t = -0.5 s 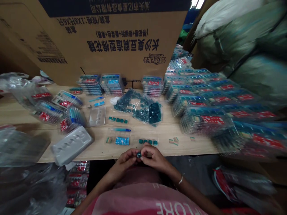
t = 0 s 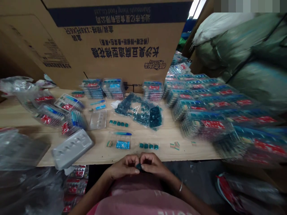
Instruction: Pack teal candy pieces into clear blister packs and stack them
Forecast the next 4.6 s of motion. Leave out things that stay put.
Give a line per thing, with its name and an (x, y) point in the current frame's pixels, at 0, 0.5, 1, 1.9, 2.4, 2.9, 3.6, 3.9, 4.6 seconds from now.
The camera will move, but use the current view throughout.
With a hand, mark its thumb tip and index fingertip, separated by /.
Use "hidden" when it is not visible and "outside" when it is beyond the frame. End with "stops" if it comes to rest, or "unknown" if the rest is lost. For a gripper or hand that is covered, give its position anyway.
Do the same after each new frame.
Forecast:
clear blister tray for teal pieces: (147, 147) (147, 147) (147, 147) (142, 156) (125, 140) (123, 142) (153, 146) (170, 109) (156, 105)
clear pack with blue pen and card: (120, 140) (120, 140) (120, 140) (120, 140) (120, 140) (131, 150) (157, 149) (173, 109) (156, 107)
plastic bag of teal pieces: (140, 110) (140, 110) (140, 110) (140, 110) (140, 110) (140, 110) (138, 110) (136, 112) (135, 113)
teal candy piece: (139, 167) (137, 157) (136, 146) hidden hidden hidden hidden hidden hidden
left hand: (139, 172)/(137, 169) (135, 156)/(135, 159) (135, 157)/(137, 160) (125, 161)/(120, 145) (116, 140)/(113, 135) (119, 143)/(118, 137) (144, 122)/(145, 124) (130, 120)/(135, 122) (127, 122)/(131, 124)
right hand: (141, 167)/(143, 167) (139, 157)/(137, 156) (138, 150)/(136, 151) (158, 161)/(151, 157) (133, 139)/(134, 128) (128, 159)/(127, 142) (161, 155)/(157, 143) (171, 116)/(168, 106) (161, 122)/(159, 123)

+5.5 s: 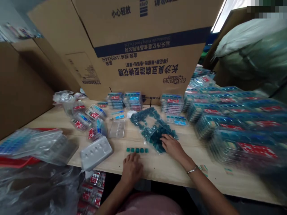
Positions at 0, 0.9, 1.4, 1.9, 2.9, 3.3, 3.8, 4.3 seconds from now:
clear blister tray with five teal pieces: (137, 150) (135, 143) stops
clear blister tray for teal pieces: hidden hidden (119, 128) (118, 126) (146, 167) (149, 167) (154, 167) (154, 167)
teal candy piece: hidden hidden hidden hidden hidden hidden (166, 177) (154, 189)
left hand: (137, 161)/(138, 153) (124, 128)/(118, 128) (123, 128)/(118, 126) (122, 120)/(122, 120) (149, 176)/(149, 169) (175, 157)/(178, 161) (168, 185)/(160, 180) (155, 201)/(152, 188)
right hand: (162, 141)/(158, 140) (177, 157)/(172, 157) (139, 169)/(136, 155) (159, 144)/(157, 135) (182, 154)/(177, 150) (194, 165)/(189, 165) (168, 185)/(168, 184) (155, 198)/(158, 197)

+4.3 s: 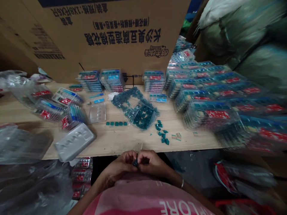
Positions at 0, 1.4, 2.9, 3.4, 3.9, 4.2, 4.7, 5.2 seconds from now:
clear blister tray for teal pieces: (130, 148) (130, 145) hidden hidden (129, 161) (129, 161) (128, 148) (127, 150)
teal candy piece: (135, 163) (137, 144) hidden hidden (136, 143) stops
teal candy piece: hidden hidden hidden hidden hidden (139, 160) (132, 144) (132, 144)
left hand: (137, 172)/(135, 162) (120, 146)/(121, 143) unknown
right hand: (138, 169)/(140, 167) (139, 146)/(139, 147) unknown

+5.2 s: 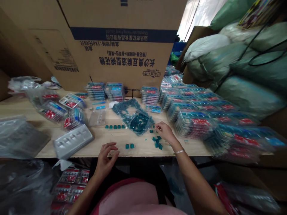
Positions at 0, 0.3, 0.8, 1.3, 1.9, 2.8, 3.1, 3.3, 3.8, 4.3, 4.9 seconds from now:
teal candy piece: hidden (134, 150) (123, 157) (121, 144) stops
teal candy piece: hidden hidden hidden hidden (132, 145) (116, 145) stops
teal candy piece: hidden hidden hidden hidden hidden hidden hidden hidden hidden (156, 138) (124, 156)
left hand: (119, 150)/(119, 150) (134, 151)/(133, 151) (122, 154)/(122, 159) (121, 147)/(122, 147) (130, 152)/(130, 149) (116, 149)/(118, 146) (114, 149)/(115, 146) (118, 154)/(118, 151) (113, 152)/(112, 152) (116, 173)/(116, 172) (122, 156)/(121, 154)
right hand: (152, 129)/(153, 131) (135, 150)/(135, 152) (125, 158)/(122, 156) (140, 136)/(138, 137) (137, 144)/(139, 145) (134, 140)/(132, 142) (155, 131)/(151, 130) (143, 140)/(141, 139) (120, 156)/(116, 156) (159, 138)/(158, 138) (125, 158)/(123, 156)

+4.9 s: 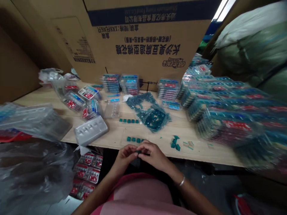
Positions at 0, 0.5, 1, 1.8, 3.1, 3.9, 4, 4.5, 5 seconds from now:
clear pack with blue pen and card: (113, 99) (113, 99) (113, 99) hidden (169, 135) (174, 143) (177, 144) (173, 147) (173, 147)
teal candy piece: (139, 153) (126, 137) (126, 137) (125, 137) (125, 137) (125, 137) (125, 137) (125, 137) hidden
small tan sachet: hidden hidden hidden hidden hidden (193, 143) (192, 144) (162, 148) (161, 149)
left hand: (138, 153)/(136, 150) (123, 145)/(123, 143) (119, 145)/(120, 145) unknown
right hand: (140, 155)/(137, 152) (128, 139)/(125, 139) (126, 143)/(122, 143) (156, 144)/(151, 143) (181, 141)/(178, 141) (187, 145)/(185, 145) (184, 146)/(182, 146) (158, 149)/(156, 150) (159, 148)/(158, 151)

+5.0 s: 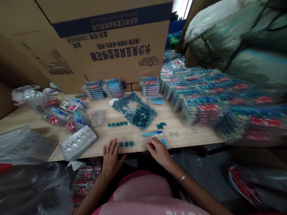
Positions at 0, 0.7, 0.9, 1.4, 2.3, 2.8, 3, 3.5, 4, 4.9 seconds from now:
clear blister tray for teal pieces: (122, 145) (119, 159) (140, 156) (151, 140) (149, 139) (149, 138) (150, 137) (150, 137) (150, 139) (153, 100)
clear pack with blue pen and card: (155, 139) (155, 139) (155, 139) (155, 139) (151, 142) (151, 143) (151, 142) (151, 141) (150, 142) (153, 100)
left hand: (122, 153)/(121, 143) (108, 163)/(113, 157) (125, 162)/(131, 155) (139, 141)/(138, 134) (143, 153)/(145, 145) (143, 147)/(145, 146) (142, 144)/(144, 145) (141, 144)/(143, 143) (143, 155)/(145, 147) (131, 151)/(129, 142)
right hand: (147, 145)/(147, 148) (132, 160)/(123, 156) (159, 161)/(148, 156) (158, 137)/(159, 126) (157, 152)/(151, 143) (156, 148)/(154, 139) (154, 156)/(148, 153) (144, 153)/(140, 149) (158, 153)/(153, 145) (154, 105)/(152, 100)

